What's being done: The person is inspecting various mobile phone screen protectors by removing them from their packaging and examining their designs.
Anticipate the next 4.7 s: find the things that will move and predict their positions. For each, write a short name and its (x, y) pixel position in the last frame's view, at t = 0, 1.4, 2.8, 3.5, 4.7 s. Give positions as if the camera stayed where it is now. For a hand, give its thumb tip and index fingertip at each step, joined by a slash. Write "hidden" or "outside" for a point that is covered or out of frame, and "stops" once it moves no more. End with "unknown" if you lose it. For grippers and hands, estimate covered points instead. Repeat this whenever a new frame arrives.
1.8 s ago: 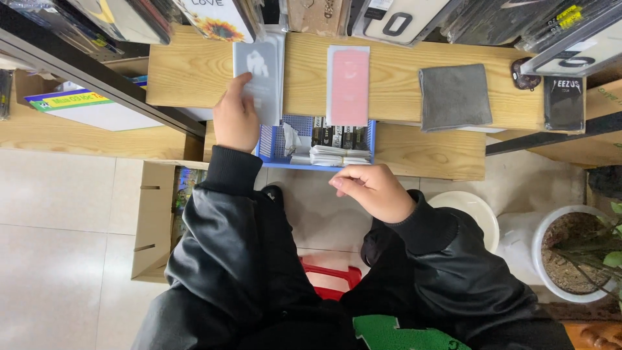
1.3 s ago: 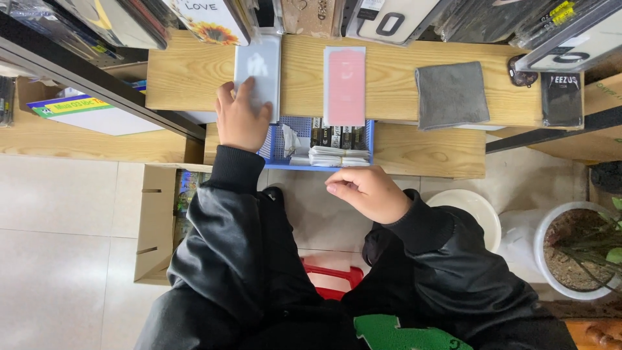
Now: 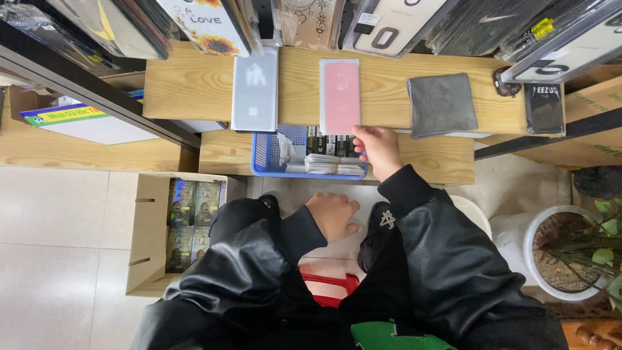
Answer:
orange-backed screen protector: (341, 98) (339, 127) (327, 165) (365, 196) (427, 149)
translucent white sleeve: (340, 96) (338, 125) (324, 183) (357, 215) (361, 229)
left hand: (358, 228)/(355, 209) (295, 125)/(296, 115) (294, 148)/(359, 168) (371, 228)/(386, 202) (355, 200)/(401, 226)
right hand: (352, 128)/(356, 132) (349, 165)/(348, 163) (332, 214)/(324, 206) (391, 192)/(355, 140) (504, 118)/(450, 99)

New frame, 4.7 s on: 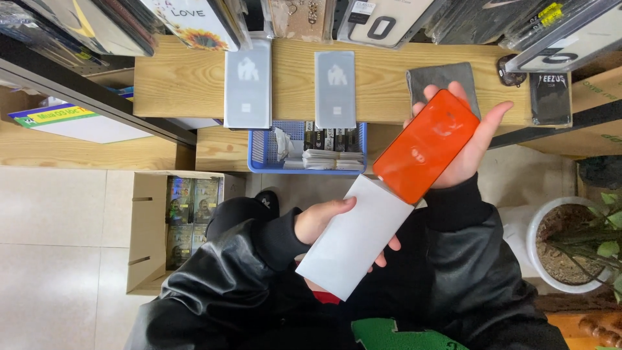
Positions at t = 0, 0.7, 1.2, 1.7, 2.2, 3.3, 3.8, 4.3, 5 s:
orange-backed screen protector: (426, 147) (353, 197) (340, 194) (334, 187) (331, 185) (327, 182) (334, 193) (310, 164) (333, 197)
translucent white sleeve: (354, 237) (340, 255) (334, 244) (325, 243) (323, 243) (305, 237) (303, 243) (295, 228) (299, 247)
left hand: (352, 199)/(400, 225) (326, 166)/(384, 185) (310, 155)/(364, 160) (302, 152)/(354, 152) (300, 143)/(344, 140) (294, 142)/(339, 137) (313, 154)/(359, 155) (278, 132)/(325, 128) (320, 154)/(361, 160)
right hand: (508, 111)/(451, 91) (400, 132)/(348, 130) (394, 136)/(348, 125) (360, 173)/(352, 128) (347, 193)/(329, 152) (332, 229)/(307, 190) (364, 190)/(350, 134) (311, 261)/(285, 221) (356, 191)/(339, 143)

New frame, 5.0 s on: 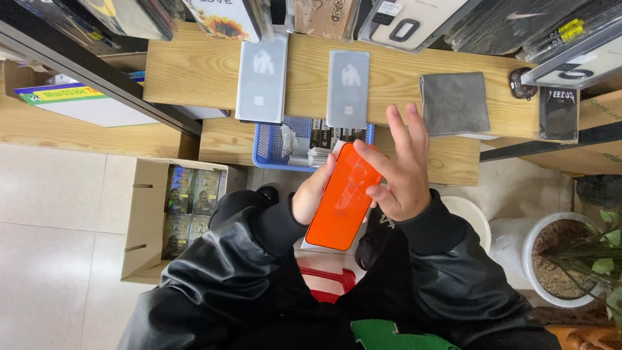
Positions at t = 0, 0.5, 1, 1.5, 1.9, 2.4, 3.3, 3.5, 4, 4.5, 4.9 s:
orange-backed screen protector: (344, 196) (328, 171) (336, 182) (346, 198) (348, 196) (342, 187) (341, 186) (336, 178) (308, 157) (285, 145) (297, 149)
translucent white sleeve: (307, 244) (307, 229) (308, 237) (308, 244) (343, 155) (328, 149) (315, 139) (304, 134) (323, 213) (311, 195) (310, 208)
left hand: (335, 153)/(374, 162) (302, 129)/(350, 132) (313, 139)/(359, 144) (339, 160)/(374, 178) (340, 152)/(382, 165) (328, 153)/(371, 156) (319, 139)/(360, 144) (310, 130)/(350, 134) (269, 125)/(320, 115) (239, 117)/(286, 98) (253, 121)/(294, 99)
right hand: (368, 192)/(354, 143) (323, 261)/(299, 214) (332, 233)/(310, 192) (354, 200)/(344, 154) (357, 192)/(354, 141) (363, 183)/(363, 132) (372, 193)/(375, 126) (366, 205)/(364, 135) (358, 227)/(337, 165) (359, 243)/(328, 187) (340, 260)/(310, 211)

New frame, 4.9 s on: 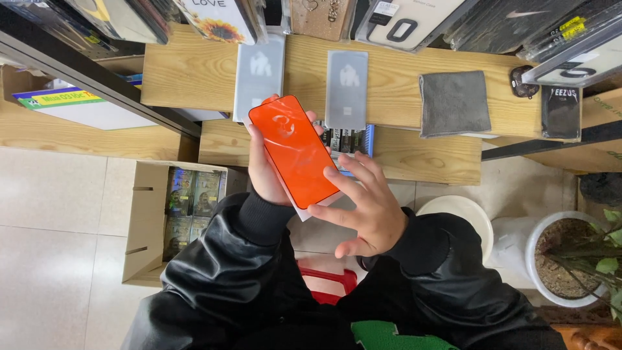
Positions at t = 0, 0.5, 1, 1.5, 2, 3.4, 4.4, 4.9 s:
orange-backed screen protector: (294, 152) (301, 156) (290, 155) (302, 156) (310, 159) (350, 193) (357, 173) (377, 181)
translucent white sleeve: (308, 211) (309, 213) (308, 204) (307, 209) (296, 178) (340, 181) (343, 173) (315, 158)
left hand: (250, 124)/(292, 101) (254, 128)/(285, 99) (241, 124)/(282, 95) (257, 129)/(282, 100) (275, 133)/(289, 104) (369, 209)/(363, 142) (375, 204)/(354, 131) (325, 158)/(322, 114)
right hand: (339, 264)/(308, 214) (340, 262)/(313, 215) (355, 248)/(333, 196) (346, 258)/(322, 208) (345, 267)/(317, 219) (376, 201)/(365, 150) (359, 185)/(360, 134) (422, 153)/(360, 137)

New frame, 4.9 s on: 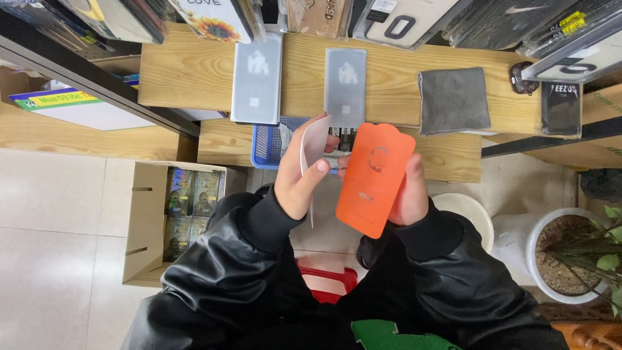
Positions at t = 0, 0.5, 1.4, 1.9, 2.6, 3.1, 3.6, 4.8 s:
orange-backed screen protector: (375, 180) (385, 178) (385, 178) (384, 174) (385, 173) (383, 174) (380, 174) (362, 172)
left hand: (322, 157)/(320, 113) (315, 151)/(323, 115) (318, 152)/(328, 119) (319, 152)/(329, 120) (319, 151)/(330, 121) (320, 152)/(331, 123) stops
right hand: (420, 151)/(358, 136) (436, 152)/(364, 139) (436, 150)/(368, 138) (434, 145)/(367, 133) (435, 149)/(368, 131) (433, 155)/(367, 133) (424, 164)/(368, 133) (338, 191)/(370, 137)

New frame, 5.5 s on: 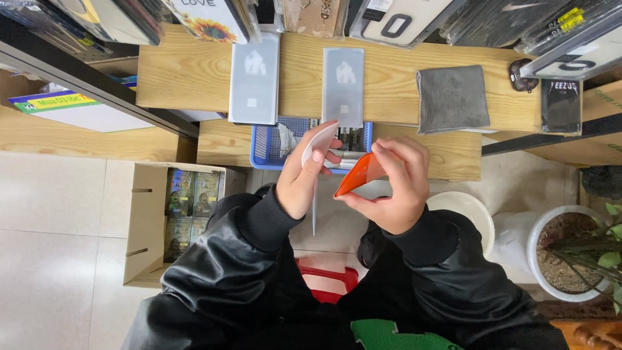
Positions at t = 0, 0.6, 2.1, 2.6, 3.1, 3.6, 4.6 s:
orange-backed screen protector: (361, 175) (365, 178) (373, 180) (374, 181) (419, 157) (429, 143) (400, 146)
translucent white sleeve: (317, 157) (316, 156) (319, 160) (320, 161) (327, 152) (335, 156) (343, 159)
left hand: (316, 150)/(333, 123) (315, 150)/(332, 123) (315, 148)/(334, 122) (315, 144)/(337, 118) (327, 146)/(345, 133) (336, 156)/(341, 149) (338, 162)/(341, 155)
right hand: (340, 188)/(375, 143) (338, 204)/(381, 157) (349, 218)/(395, 155) (354, 222)/(397, 155) (469, 169)/(454, 106) (499, 143)/(479, 102) (442, 142)/(453, 112)

